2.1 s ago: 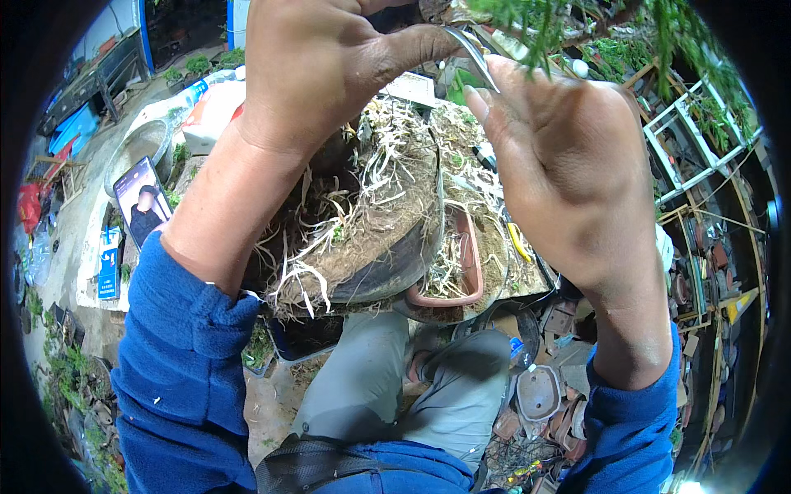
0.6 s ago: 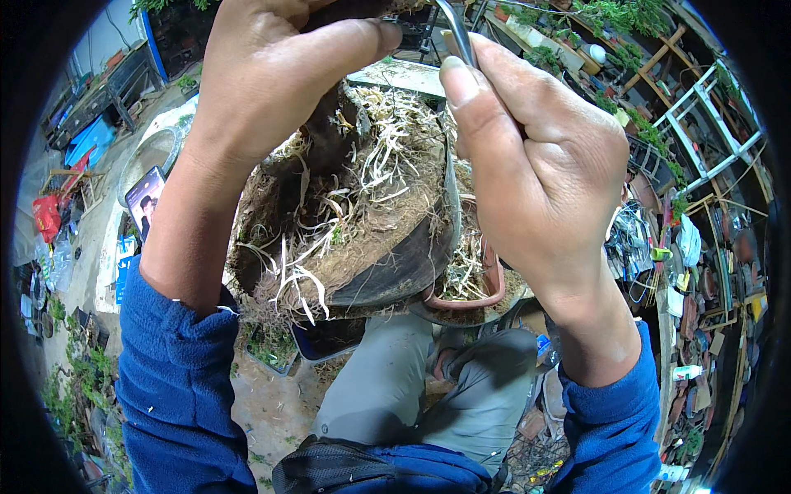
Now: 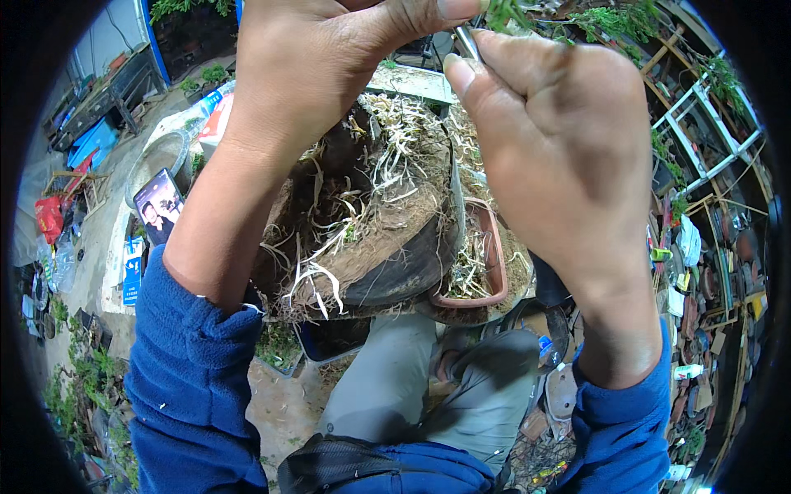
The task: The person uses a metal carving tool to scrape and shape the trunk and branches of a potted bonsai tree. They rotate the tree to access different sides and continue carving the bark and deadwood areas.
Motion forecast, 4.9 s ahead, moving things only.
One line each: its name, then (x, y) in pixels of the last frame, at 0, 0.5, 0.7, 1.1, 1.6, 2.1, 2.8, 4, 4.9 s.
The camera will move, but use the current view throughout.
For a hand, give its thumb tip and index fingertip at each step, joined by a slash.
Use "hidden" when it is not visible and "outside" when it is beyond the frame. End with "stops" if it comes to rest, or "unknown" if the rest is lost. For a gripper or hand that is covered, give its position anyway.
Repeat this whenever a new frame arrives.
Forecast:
metal carving tool with black handle: (471, 49) (538, 177) (544, 209) (461, 60) (433, 107) (447, 55) stops
left hand: (442, 7)/outside (425, 16)/outside (417, 24)/outside (400, 27)/outside (381, 65)/outside (414, 20)/(402, 14) (442, 20)/(430, 3) (407, 39)/(391, 19) (349, 4)/outside
right hand: (451, 60)/(465, 74) (472, 54)/(501, 118) (467, 55)/(487, 113) (441, 77)/(447, 133) (426, 120)/(421, 146) (438, 73)/(441, 87) (422, 72)/(439, 48) (436, 87)/(443, 63) (424, 83)/(444, 57)

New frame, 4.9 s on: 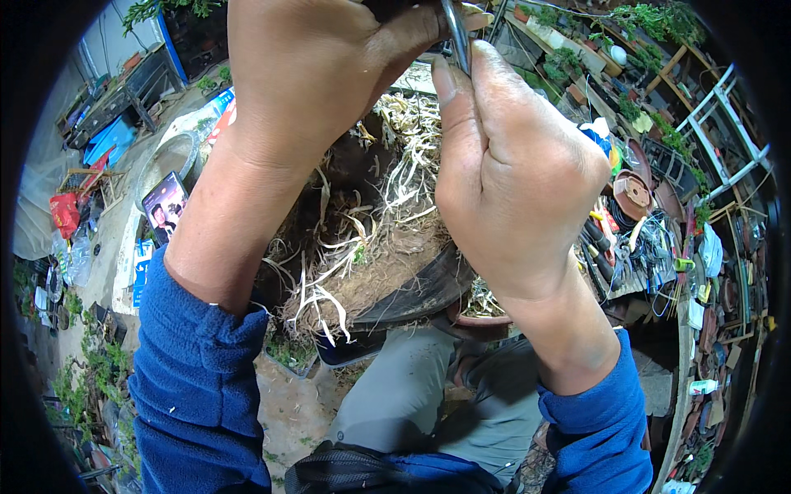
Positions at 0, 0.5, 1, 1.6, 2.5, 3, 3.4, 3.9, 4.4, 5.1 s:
metal carving tool with black handle: (461, 49) (461, 45) (458, 64) (474, 61) (458, 29) (447, 93) (454, 44) (454, 30) (455, 52) (451, 45)
left hand: outside (414, 17)/(412, 16) (416, 40)/(389, 17) (434, 33)/(408, 4) (457, 38)/(441, 25) (413, 43)/(394, 4) (420, 23)/(390, 21) (460, 7)/(447, 1) (423, 34)/(382, 16) (401, 17)/(397, 15)
right hand: (442, 80)/(465, 50) (451, 70)/(476, 97) (450, 94)/(463, 111) (454, 90)/(460, 71) (452, 72)/(479, 99) (445, 118)/(460, 124) (453, 77)/(459, 80) (459, 88)/(470, 88) (457, 89)/(473, 97) (465, 71)/(475, 95)

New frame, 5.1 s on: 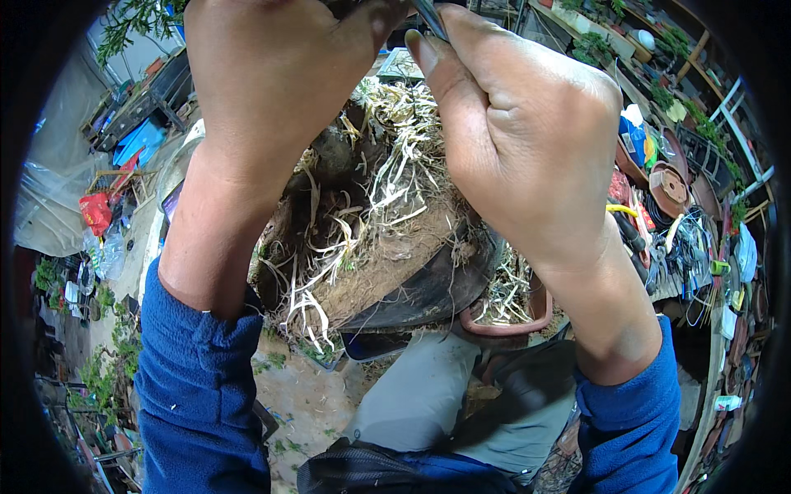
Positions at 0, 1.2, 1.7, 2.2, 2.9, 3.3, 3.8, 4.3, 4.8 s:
metal carving tool with black handle: (434, 22) (428, 50) (424, 25) (418, 23) (416, 47) (412, 28) (405, 27) (416, 44) (415, 25)
bonsai tree in black pot: (366, 212) (365, 214) (364, 211) (363, 209) (370, 211) (369, 206) (373, 204) (374, 212) (386, 200)
left hand: (382, 2)/outside (350, 19)/(328, 6) (389, 4)/(377, 2) (389, 8)/outside (354, 27)/outside (360, 18)/outside outside (352, 31)/(335, 5) outside
right hand: (454, 50)/(471, 76) (439, 75)/(446, 66) (446, 48)/(449, 24) (439, 78)/(444, 57) (438, 77)/(445, 80) (439, 73)/(432, 46) (432, 70)/(427, 51) (432, 70)/(429, 61) (426, 54)/(422, 31)

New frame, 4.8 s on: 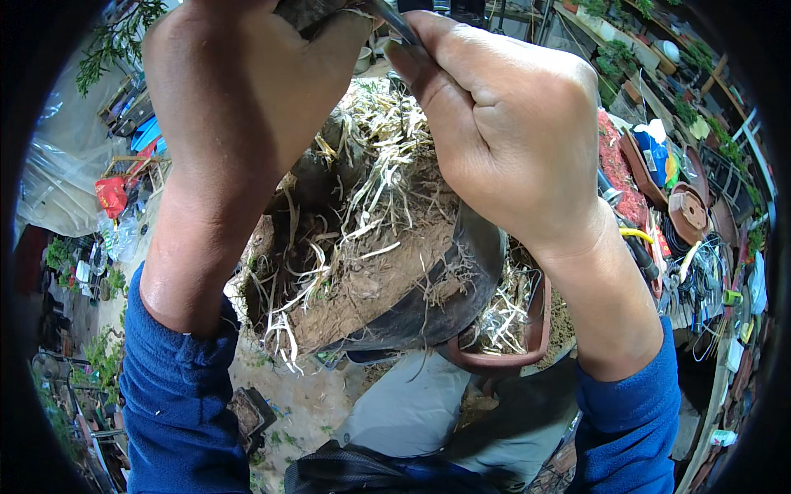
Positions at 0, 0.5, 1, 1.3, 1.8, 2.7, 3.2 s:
metal carving tool with black handle: (400, 28) (395, 24) (396, 34) (398, 77) (401, 24) (395, 28) (388, 31)
left hand: outside outside (335, 27)/outside (297, 57)/(277, 14) (340, 30)/outside (352, 45)/(328, 27) (363, 22)/outside
right hand: (413, 62)/(410, 35) (425, 81)/(424, 56) (423, 87)/(433, 83) (406, 97)/(425, 105) (424, 59)/(436, 54) (414, 61)/(407, 30) (404, 63)/(399, 40)

